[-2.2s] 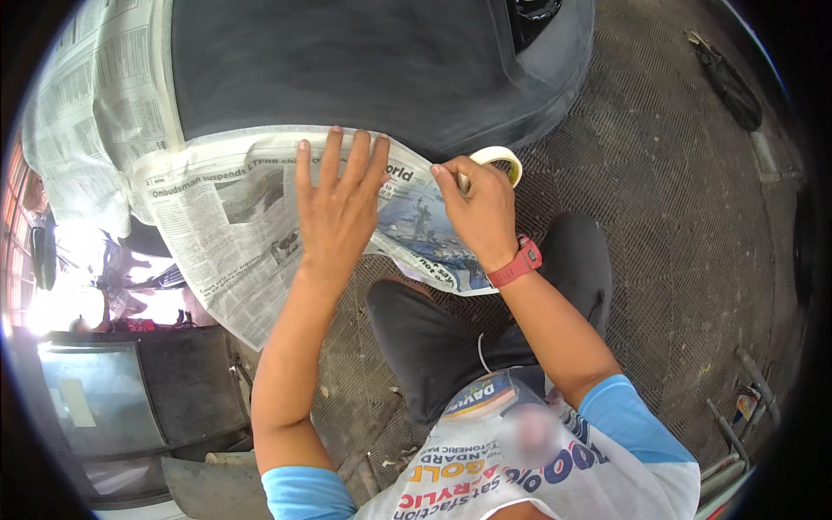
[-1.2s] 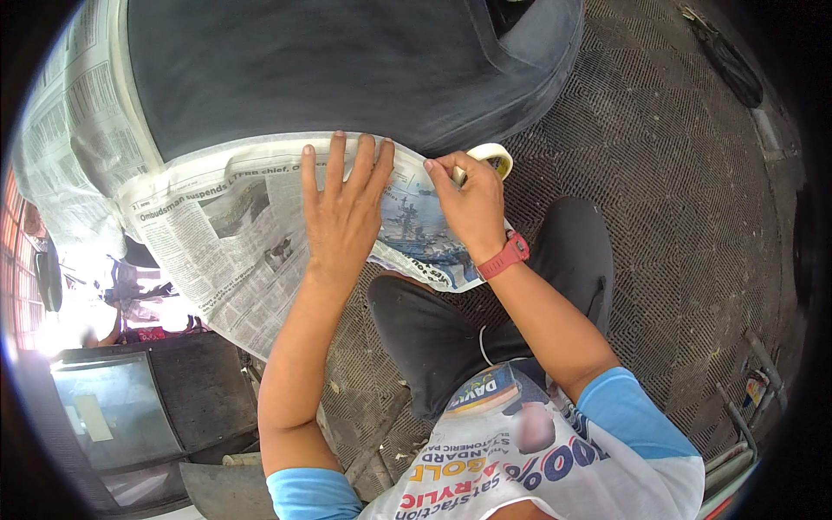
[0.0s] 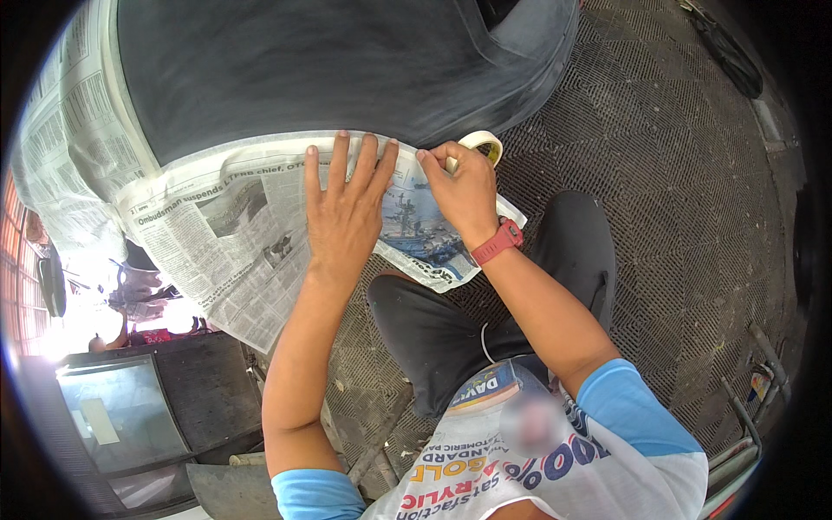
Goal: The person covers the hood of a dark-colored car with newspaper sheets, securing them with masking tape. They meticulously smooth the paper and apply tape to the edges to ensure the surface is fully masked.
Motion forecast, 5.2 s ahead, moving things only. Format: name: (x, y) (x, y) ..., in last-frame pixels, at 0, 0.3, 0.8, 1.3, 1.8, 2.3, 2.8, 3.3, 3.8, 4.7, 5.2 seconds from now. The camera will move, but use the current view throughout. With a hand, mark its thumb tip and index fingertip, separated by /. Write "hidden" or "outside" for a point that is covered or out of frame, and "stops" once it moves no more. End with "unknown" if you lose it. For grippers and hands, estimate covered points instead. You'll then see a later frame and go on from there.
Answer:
roll of masking tape: (477, 151) (487, 169) (499, 152) (503, 157) (496, 155) (495, 157) (494, 161) (493, 158) (493, 156) (493, 171) (475, 170)
newspaper sheet with blue photo: (279, 227) (281, 224) (287, 221) (278, 223) (276, 226) (280, 224) (282, 224) (280, 226) (280, 228) (294, 224) (323, 215)
left hand: (385, 182)/(394, 143) (383, 183)/(400, 146) (382, 182)/(394, 142) (370, 189)/(377, 147) (372, 188)/(381, 144) (383, 188)/(395, 146) (382, 186)/(396, 145) (387, 191)/(404, 152) (399, 194)/(415, 156) (414, 192)/(428, 162) (427, 162)/(397, 110)
right hand: (422, 155)/(430, 165) (494, 137)/(483, 144) (445, 176)/(453, 172) (452, 180)/(460, 184) (445, 171)/(453, 177) (442, 170)/(451, 176) (439, 171)/(447, 178) (437, 165)/(443, 168) (435, 159)/(441, 163) (446, 173)/(450, 175) (438, 169)/(438, 176)

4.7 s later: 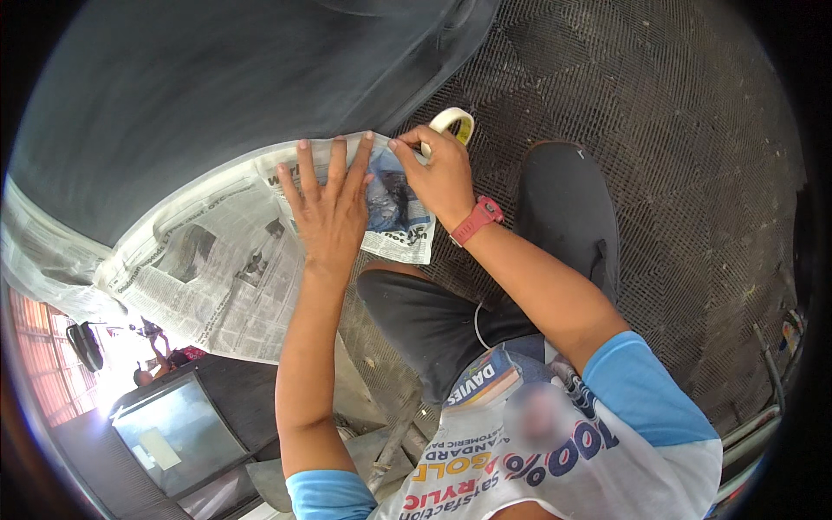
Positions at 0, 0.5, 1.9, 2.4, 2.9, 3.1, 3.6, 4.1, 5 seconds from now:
roll of masking tape: (451, 130) (431, 132) (354, 209) (346, 201) (356, 166) (357, 166) (354, 176) (431, 175) (391, 150)
newspaper sheet with blue photo: (247, 247) (259, 240) (260, 257) (261, 262) (259, 265) (257, 254) (262, 242) (258, 251) (278, 198)
left hand: (367, 175)/(370, 140) (368, 141)/(300, 105) (360, 161)/(276, 99) (341, 165)/(285, 109) (346, 170)/(315, 138) (372, 211)/(364, 202) (308, 176)/(318, 166) (324, 161)/(326, 143) (340, 244)/(337, 216)
right hand: (395, 147)/(402, 146) (385, 144)/(391, 150) (332, 175)/(323, 179) (326, 173)/(318, 175) (323, 173)/(318, 168) (320, 166)/(318, 170) (339, 163)/(329, 157) (410, 174)/(399, 164) (368, 164)/(372, 153)

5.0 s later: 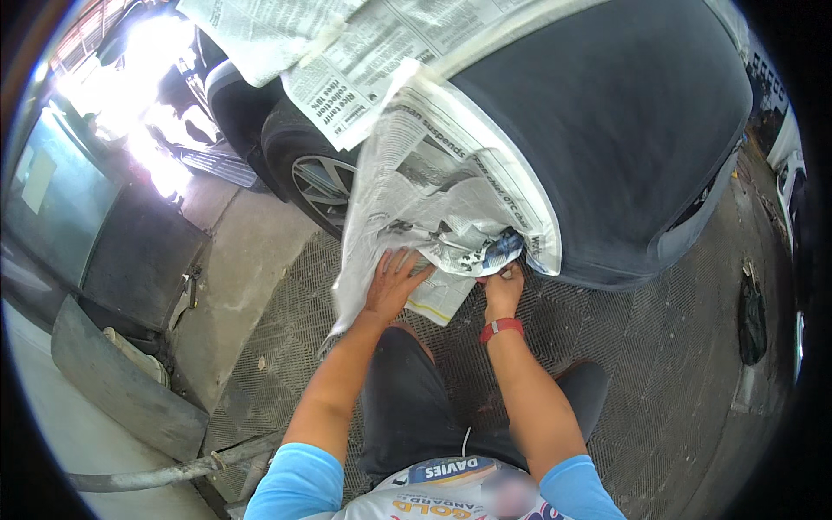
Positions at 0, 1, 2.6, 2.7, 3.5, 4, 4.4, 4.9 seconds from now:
roll of masking tape: (508, 273) (533, 332) (498, 370) (506, 364) (585, 284) (585, 285) (562, 290) (533, 314)
strip of masking tape: hidden hidden (435, 295) (437, 288) (544, 274) (537, 281) (522, 277) (504, 301)
left hand: (407, 283)/(431, 266) (487, 272)/(465, 218) (431, 292)/(425, 290) (423, 283)/(417, 282) (437, 71)/(430, 60) (440, 68)/(435, 62) (444, 91)/(447, 56) (498, 296)/(494, 292)
right hand: (487, 264)/(495, 260) (517, 351)/(546, 310) (477, 381)/(484, 369) (475, 388)/(485, 372) (548, 284)/(550, 291) (545, 288)/(549, 294) (529, 288)/(531, 289) (508, 312)/(508, 307)

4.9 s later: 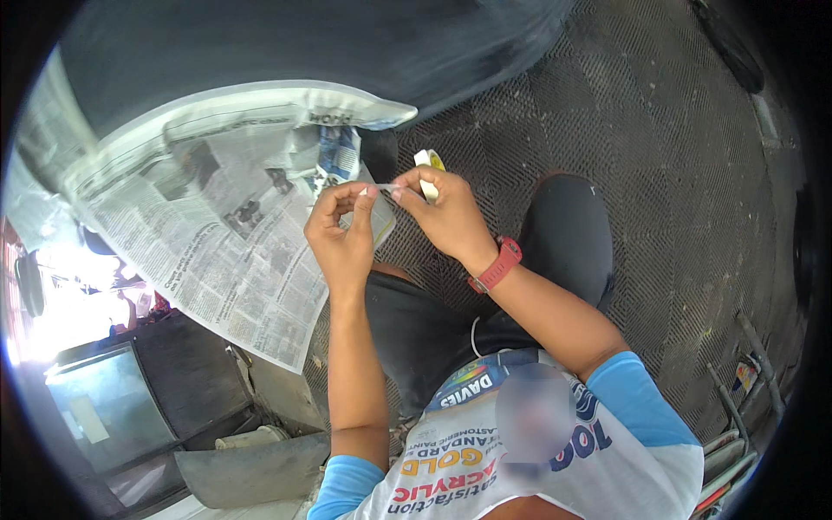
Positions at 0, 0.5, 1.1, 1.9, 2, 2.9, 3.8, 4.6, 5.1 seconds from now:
roll of masking tape: (430, 173) (496, 118) (487, 114) (492, 131) (499, 138) (468, 108) (457, 106) (458, 99) (468, 105)
strip of masking tape: (385, 187) (427, 141) (435, 133) (444, 123) (453, 124) hidden hidden hidden hidden
left hand: (370, 190)/(365, 188) (408, 127)/(377, 129) (393, 127)/(384, 130) (401, 107)/(399, 123) (405, 106)/(404, 122) (396, 115)/(390, 119) (378, 123)/(380, 122) (372, 110)/(377, 111) (395, 120)/(400, 113)
right hand: (397, 194)/(398, 186) (442, 144)/(453, 138) (430, 118)/(440, 117) (449, 128)/(466, 130) (458, 130)/(475, 135) (427, 113)/(441, 117) (417, 113)/(428, 112) (413, 103)/(424, 107) (423, 105)/(435, 111)

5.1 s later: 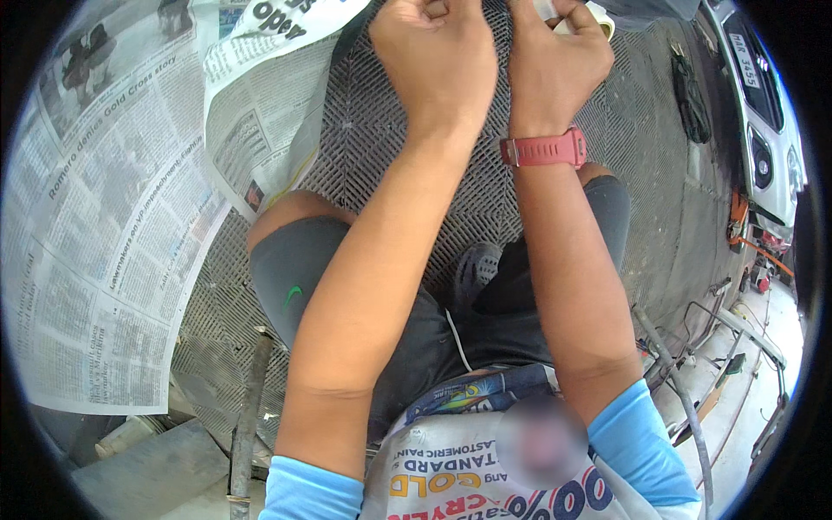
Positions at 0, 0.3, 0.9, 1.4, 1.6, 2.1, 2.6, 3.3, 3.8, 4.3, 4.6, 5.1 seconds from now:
roll of masking tape: (588, 22) (580, 37) (603, 49) (564, 27) (558, 23) (551, 15) (535, 52) (465, 44) (469, 41) (474, 38) stops
newspaper sheet with blue photo: (110, 110) (110, 110) (110, 110) (110, 110) (110, 110) (110, 110) (65, 72) hidden (83, 47) (82, 53) (86, 46) (91, 46)
right hand: outside (519, 0)/(529, 5) outside outside/(522, 2) outside outside (498, 7)/(527, 9) (449, 6)/outside (450, 10)/outside (454, 7)/outside (453, 3)/outside (460, 1)/outside

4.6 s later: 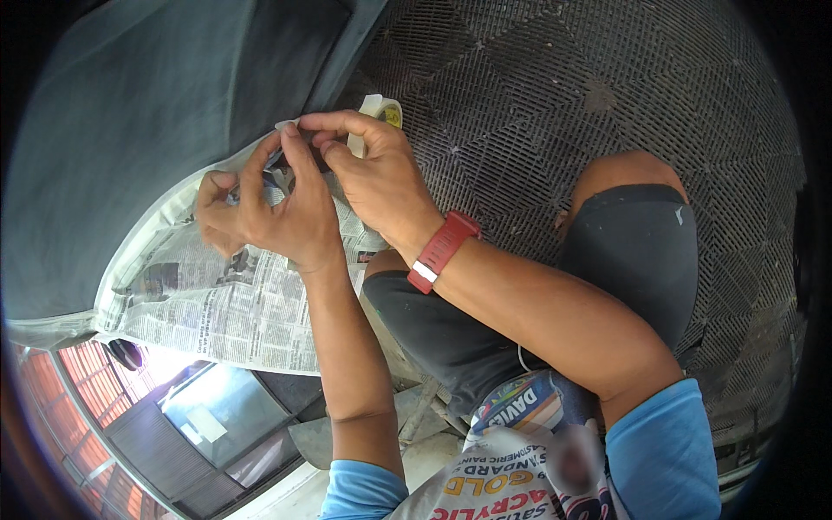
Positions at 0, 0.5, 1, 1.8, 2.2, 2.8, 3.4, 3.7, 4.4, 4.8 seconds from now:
roll of masking tape: (377, 122) (375, 120) (374, 119) (379, 96) (350, 171) (408, 197) (394, 74) (402, 56) (409, 55) (410, 246)
short strip of masking tape: hidden hidden hidden hidden hidden (380, 194) (321, 121) (315, 104) (327, 97) hidden
left hand: (295, 133)/(276, 141) (291, 139)/(281, 152) (289, 136)/(275, 160) (296, 148)/(250, 190) (358, 182)/(328, 167) (365, 194)/(368, 191) (315, 134)/(323, 131) (308, 119)/(312, 122) (317, 121)/(327, 102) (407, 250)/(402, 232)
right hand: (324, 148)/(303, 128) (323, 145)/(303, 126) (324, 141)/(303, 125) (299, 125)/(314, 129) (355, 191)/(341, 143) (400, 231)/(395, 215) (330, 121)/(340, 108) (324, 96)/(341, 86) (335, 85)/(357, 59) (421, 269)/(378, 215)

